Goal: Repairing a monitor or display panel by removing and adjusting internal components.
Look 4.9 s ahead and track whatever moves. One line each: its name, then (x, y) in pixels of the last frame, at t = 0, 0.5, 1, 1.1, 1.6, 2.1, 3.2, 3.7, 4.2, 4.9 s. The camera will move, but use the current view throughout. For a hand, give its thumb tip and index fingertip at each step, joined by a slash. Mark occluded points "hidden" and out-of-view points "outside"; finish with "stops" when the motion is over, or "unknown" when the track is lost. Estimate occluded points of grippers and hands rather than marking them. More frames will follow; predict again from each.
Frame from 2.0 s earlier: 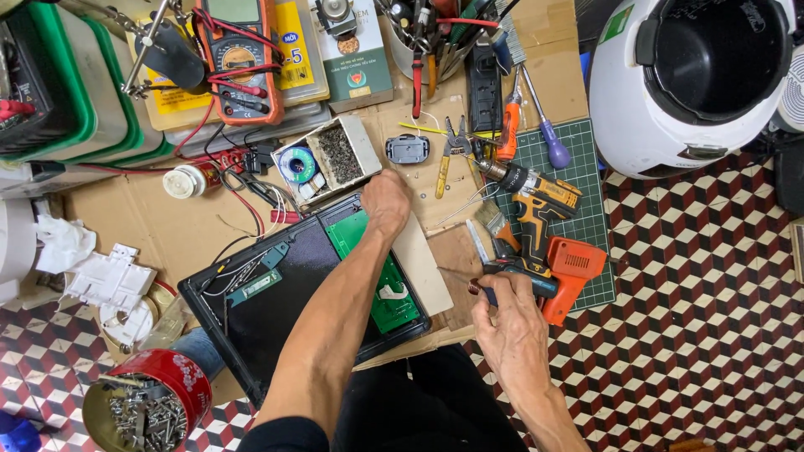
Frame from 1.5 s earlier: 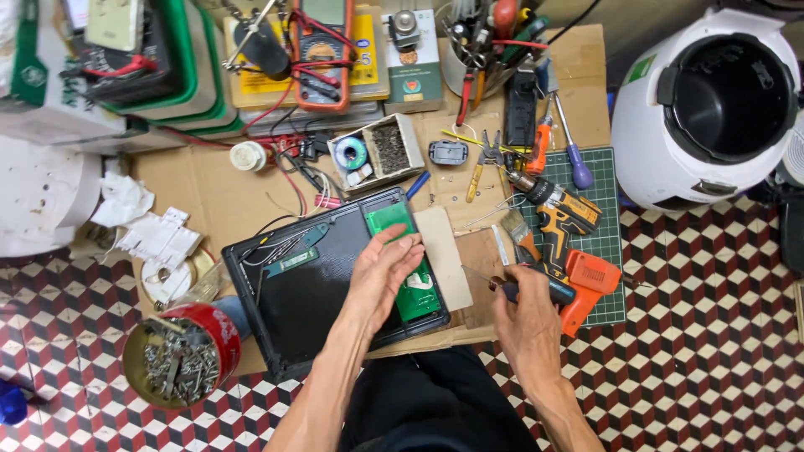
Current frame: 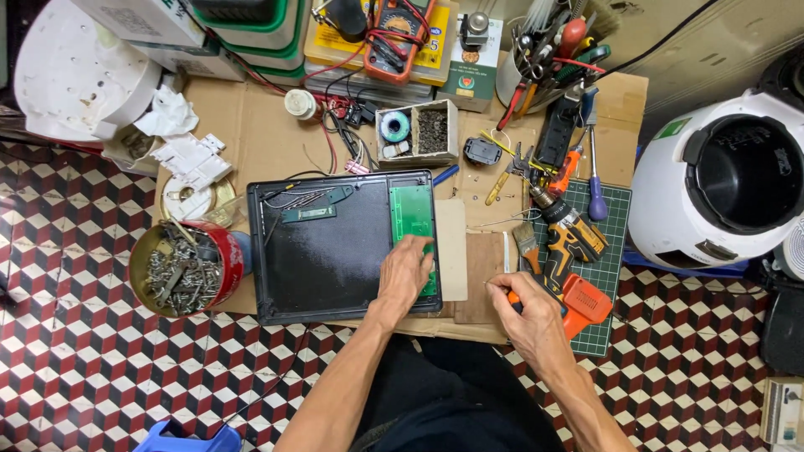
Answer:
screwdriver with orange and dark blue handle: (514, 300) (514, 293) (507, 289) (506, 289) (504, 291) (510, 292) (483, 303) (517, 269) (534, 258) (511, 271)
left hand: (427, 255)/(427, 241) (427, 243)/(425, 238) (428, 244)/(423, 241) (430, 245)/(427, 236) (432, 241)/(424, 240) (424, 248)/(428, 245) (440, 269)/(450, 258) (422, 264)/(428, 261) (416, 266)/(425, 257) (415, 262)/(427, 265)
right hand: (493, 292)/(493, 287) (495, 286)/(495, 281) (486, 281)/(486, 278) (486, 280)/(486, 277) (482, 284)/(481, 281) (480, 261)/(476, 258) (451, 261)/(449, 270) (536, 223)/(533, 207) (593, 230)/(577, 230) (557, 245)/(544, 245)

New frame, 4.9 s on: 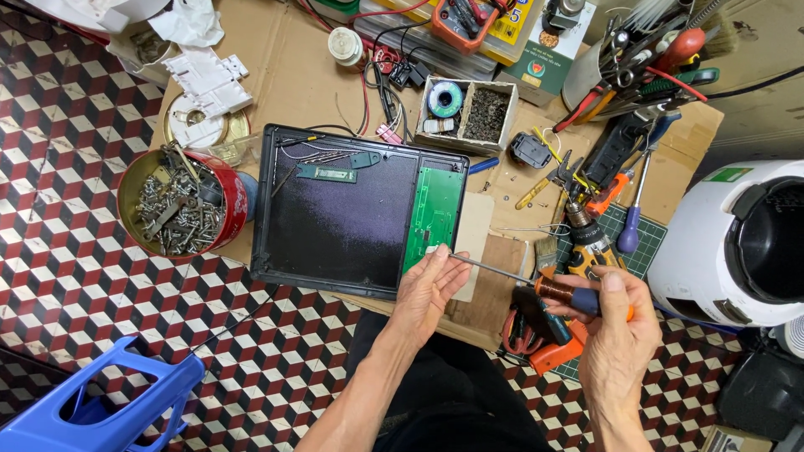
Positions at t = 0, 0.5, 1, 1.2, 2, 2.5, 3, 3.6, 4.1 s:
screwdriver with orange and dark blue handle: (550, 289) (538, 306) (526, 307) (510, 308) (491, 272) (489, 261) (476, 250) (456, 236) (454, 242)
left hand: (441, 247)/(450, 253) (442, 253)/(454, 260) (444, 253)/(453, 257) (448, 246)/(456, 251) (455, 236)/(462, 237) (454, 235)/(463, 236) (452, 233)/(460, 231) (447, 238)/(454, 230) (450, 240)/(451, 227)
right hand: (614, 277)/(595, 271) (581, 310)/(568, 306) (545, 325)/(547, 313) (515, 333)/(522, 319) (492, 292)/(499, 279) (491, 277)/(498, 266) (479, 269)/(488, 252) (457, 245)/(468, 230) (455, 252)/(468, 234)

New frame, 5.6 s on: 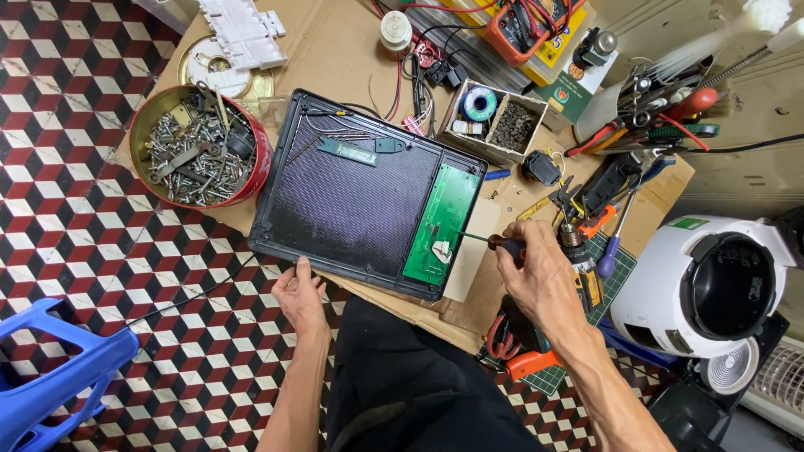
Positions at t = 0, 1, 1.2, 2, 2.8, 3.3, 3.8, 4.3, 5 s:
screwdriver with orange and dark blue handle: (496, 242) (505, 249) (503, 246) (494, 239) (497, 240) (497, 238) (536, 236) (513, 286) (499, 283)
left hand: (304, 261)/(292, 272) (319, 260)/(309, 266) (319, 259)/(309, 266) (321, 257)/(310, 264) (320, 257)/(309, 264) (319, 255)/(308, 263) (456, 256)/(455, 243) (475, 232)/(478, 222) (472, 226)/(467, 219)
right hand: (495, 251)/(513, 235) (506, 251)/(527, 249) (506, 260)/(520, 242) (494, 249)/(506, 238) (500, 239)/(520, 239) (501, 238)/(523, 242) (579, 257)/(567, 249) (540, 307)/(526, 295) (520, 299)/(511, 286)

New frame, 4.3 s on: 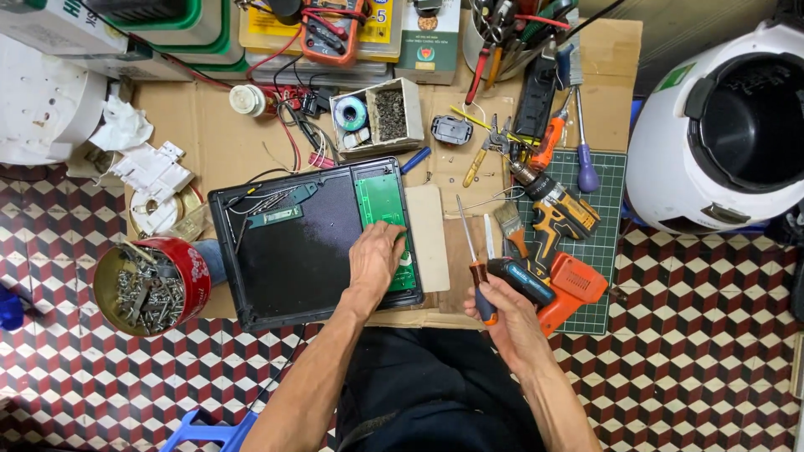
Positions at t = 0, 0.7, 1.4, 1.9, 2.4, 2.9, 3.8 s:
black panel with green circuit board: (315, 242) (315, 242) (315, 242) (333, 249) (333, 258) (328, 257) (336, 244)
screwdriver with orange and dark blue handle: (476, 267) (467, 269) (458, 258) (470, 243) (470, 243) (470, 243) (464, 253)
left hand: (402, 241)/(400, 231) (402, 235)/(395, 230) (406, 239)/(400, 228) (263, 317)/(235, 303) (246, 314)/(258, 310) (242, 311)/(256, 313) (259, 312)/(264, 308)
right hand: (485, 286)/(475, 278) (471, 285)/(466, 271) (454, 281)/(470, 268) (428, 250)/(432, 247) (421, 247)/(422, 251) (414, 244)/(419, 252) (450, 276)/(474, 269)

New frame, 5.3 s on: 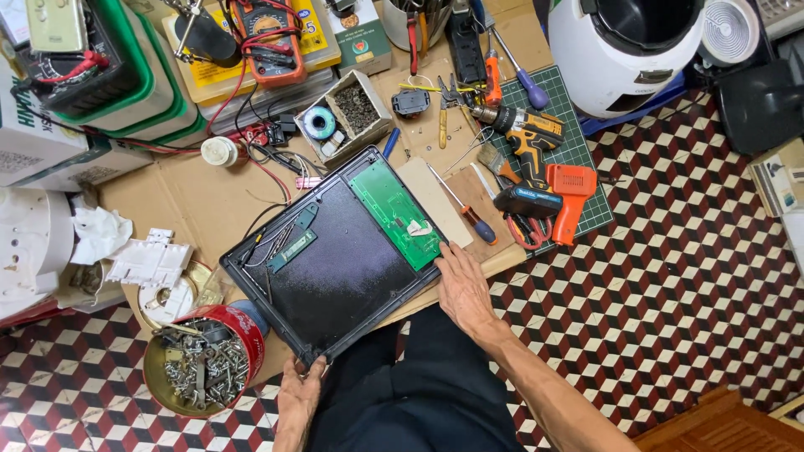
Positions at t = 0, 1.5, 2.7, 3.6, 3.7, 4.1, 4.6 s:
black panel with green circuit board: (334, 254) (328, 277) (330, 280) (328, 278) (327, 279) stops
screwdriver with orange and dark blue handle: (464, 208) (477, 233) (440, 217) (418, 241) (416, 241) (412, 236) (411, 233)
left hand: (322, 360)/(296, 354) (436, 272)/(425, 294) (435, 269)/(426, 302) (426, 277)/(426, 297) (421, 288)/(424, 296) stops
right hand: (445, 282)/(440, 261) (489, 233)/(487, 221) (449, 217)/(448, 201) (432, 249)/(421, 240) (433, 241)/(423, 239) (419, 242)/(421, 222) (422, 236)/(415, 215)

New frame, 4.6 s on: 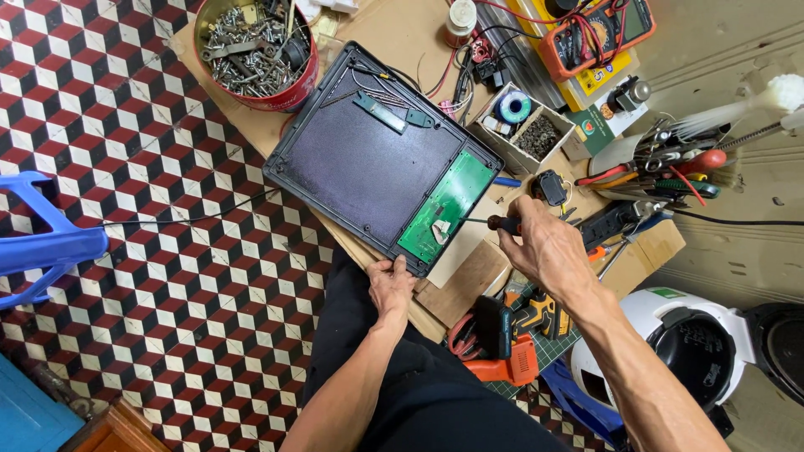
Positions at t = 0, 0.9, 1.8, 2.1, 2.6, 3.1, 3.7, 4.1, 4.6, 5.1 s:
screwdriver with orange and dark blue handle: (495, 222) (493, 221) (494, 222) (494, 222) (493, 223) (492, 224) (491, 223) (489, 221) (490, 226) (515, 230)
left hand: (403, 256)/(394, 264) (403, 257)/(393, 265) (402, 255)/(394, 262) (403, 255)/(394, 263) (401, 256)/(392, 264) (403, 255)/(393, 263) (403, 255)/(393, 264) (402, 255)/(393, 264) (400, 249)/(389, 268) (413, 201)/(405, 200)
right hand: (502, 233)/(520, 219) (498, 230)/(519, 209) (501, 231)/(517, 220) (493, 223)/(520, 227) (494, 226)/(518, 224) (491, 224)/(518, 221) (488, 225)/(517, 228) (486, 222)/(516, 227) (488, 226)/(512, 229) (517, 240)/(531, 238)

